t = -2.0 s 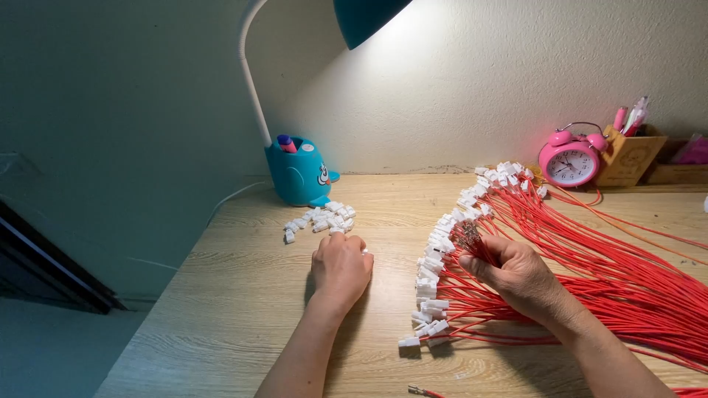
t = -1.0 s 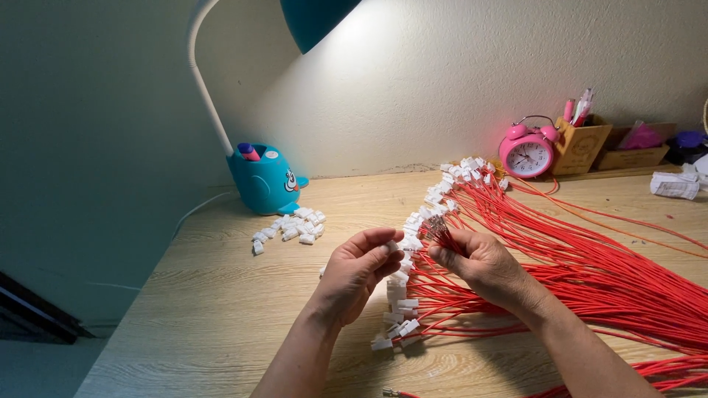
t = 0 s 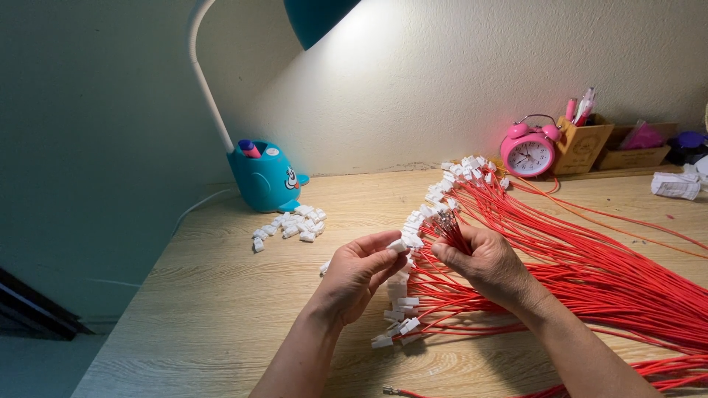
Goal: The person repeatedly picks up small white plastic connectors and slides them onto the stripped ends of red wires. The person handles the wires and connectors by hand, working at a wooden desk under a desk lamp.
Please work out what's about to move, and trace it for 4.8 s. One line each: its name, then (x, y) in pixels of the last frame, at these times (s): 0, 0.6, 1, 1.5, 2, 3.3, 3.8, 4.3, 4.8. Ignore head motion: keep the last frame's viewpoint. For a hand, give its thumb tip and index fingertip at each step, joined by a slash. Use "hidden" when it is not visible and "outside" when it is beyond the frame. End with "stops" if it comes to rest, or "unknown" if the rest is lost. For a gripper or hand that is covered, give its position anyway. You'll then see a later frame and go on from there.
bunch of red wires with metal terminals: (451, 231) (451, 232) (448, 233) (445, 234) (444, 236) (446, 239) (445, 239) (440, 238) (435, 238)
small white plastic connector: (397, 247) (397, 245) (398, 249) (401, 247) (401, 245) (406, 249) stops
left hand: (397, 252)/(398, 231) (403, 254)/(397, 236) (404, 258)/(399, 239) (409, 255)/(403, 235) (406, 253)/(403, 236) (414, 256)/(411, 239) (414, 255)/(412, 239) (418, 261)/(417, 248) (412, 254)/(412, 243)
right hand: (436, 249)/(438, 251) (437, 248)/(439, 254) (433, 247)/(436, 255) (436, 255)/(439, 259) (431, 254)/(439, 263) (432, 256)/(436, 259) (433, 256)/(438, 262) (426, 254)/(444, 267) (427, 254)/(426, 265)

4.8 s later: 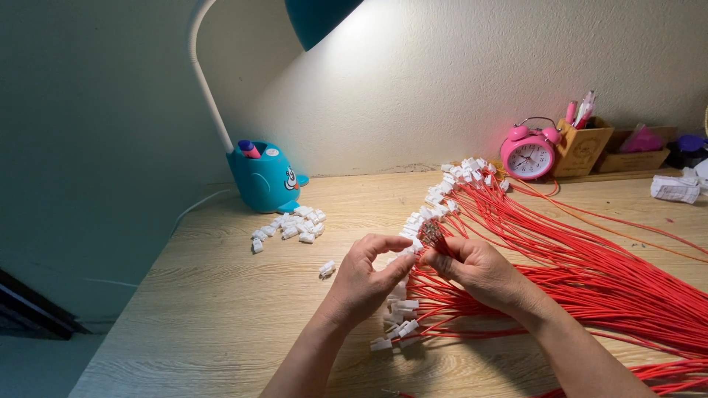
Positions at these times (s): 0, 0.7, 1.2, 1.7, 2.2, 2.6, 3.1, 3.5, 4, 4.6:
small white plastic connector: (327, 269) (327, 269) (327, 269) (327, 269) (327, 269) (333, 270) (393, 249) (406, 256) (413, 261) (414, 259)
left hand: (412, 257)/(412, 246) (412, 248)/(414, 249) (408, 250)/(413, 249) (402, 248)/(409, 251) (345, 257)/(351, 238) (333, 281)/(331, 268) (385, 251)/(393, 244) (396, 255)/(407, 246) (407, 257)/(414, 247) (411, 255)/(417, 246)
right hand: (427, 256)/(426, 268) (423, 259)/(430, 269) (433, 243)/(431, 257) (428, 256)/(438, 266) (433, 256)/(437, 260) (432, 258)/(435, 258) (434, 259)/(436, 256) (424, 258)/(425, 255) (429, 263)/(430, 261) (431, 264)/(431, 263)

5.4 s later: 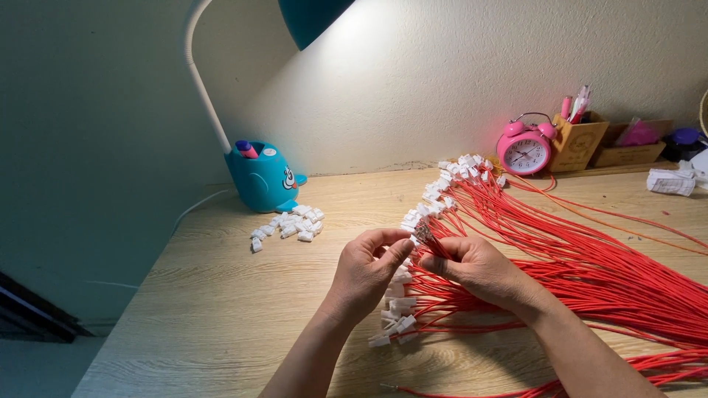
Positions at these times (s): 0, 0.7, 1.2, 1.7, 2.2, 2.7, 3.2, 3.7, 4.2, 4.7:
bunch of red wires with metal terminals: (431, 242) (435, 237) (436, 234) (435, 237) (442, 232) stops
small white plastic connector: hidden hidden hidden hidden (388, 244) (395, 249) (398, 250) (398, 251) (402, 251) (409, 251)
left hand: (412, 242)/(412, 235) (412, 254)/(412, 252) (317, 241)/(310, 222) (313, 249)/(313, 245) (389, 249)/(400, 234) (395, 253)/(403, 238) (399, 255)/(404, 239) (401, 257)/(408, 241) (405, 258)/(410, 244) (411, 258)/(412, 248)
right hand: (410, 260)/(424, 274) (421, 260)/(436, 278) (426, 256)/(432, 262) (425, 259)/(430, 261) (430, 257)/(431, 254) (433, 257)/(433, 256) (434, 259)/(433, 258) (434, 257)/(434, 256) (433, 260)/(431, 259) (427, 256)/(429, 256)

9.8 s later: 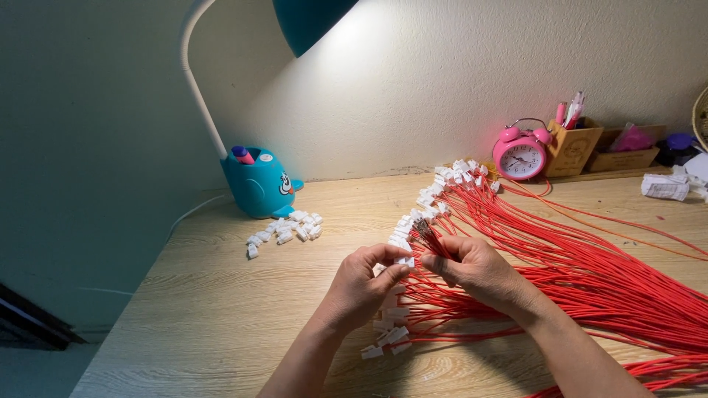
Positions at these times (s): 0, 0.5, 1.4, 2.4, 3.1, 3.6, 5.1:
small white plastic connector: hidden hidden hidden (392, 245) (397, 247) (403, 251) (410, 241)
left hand: (409, 267)/(413, 257) (409, 250)/(411, 250) (321, 235)/(320, 237) (391, 242)/(386, 235) (390, 243)/(391, 239) (399, 247)/(397, 245) (410, 247)/(409, 240)
right hand: (424, 260)/(434, 272) (415, 273)/(430, 282) (424, 261)/(430, 272) (426, 253)/(431, 262) (424, 255)/(428, 259) (422, 259)/(436, 271) (413, 257)/(419, 270)

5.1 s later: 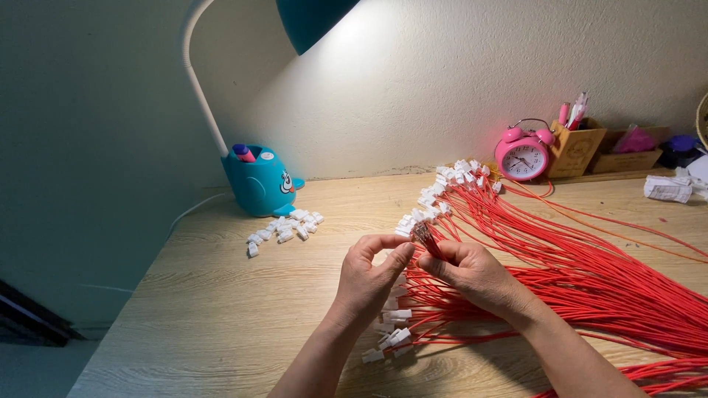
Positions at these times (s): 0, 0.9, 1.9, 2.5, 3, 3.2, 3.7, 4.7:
pile of white plastic connectors: (298, 226) (298, 226) (297, 222) (315, 233) (308, 286) (308, 286) (308, 286) hidden
left hand: (411, 247)/(409, 240) (404, 247)/(408, 246) (312, 230)/(304, 211) (345, 233)/(338, 231) (279, 233)/(265, 220) (291, 237)/(282, 227) (370, 281)/(380, 261) (356, 272)/(362, 269)
right hand: (414, 257)/(419, 270) (425, 257)/(429, 263) (430, 254)/(435, 267) (429, 258)/(433, 270) (428, 258)/(426, 265) (427, 257)/(431, 269) (429, 252)/(429, 257) (433, 264)/(431, 272)

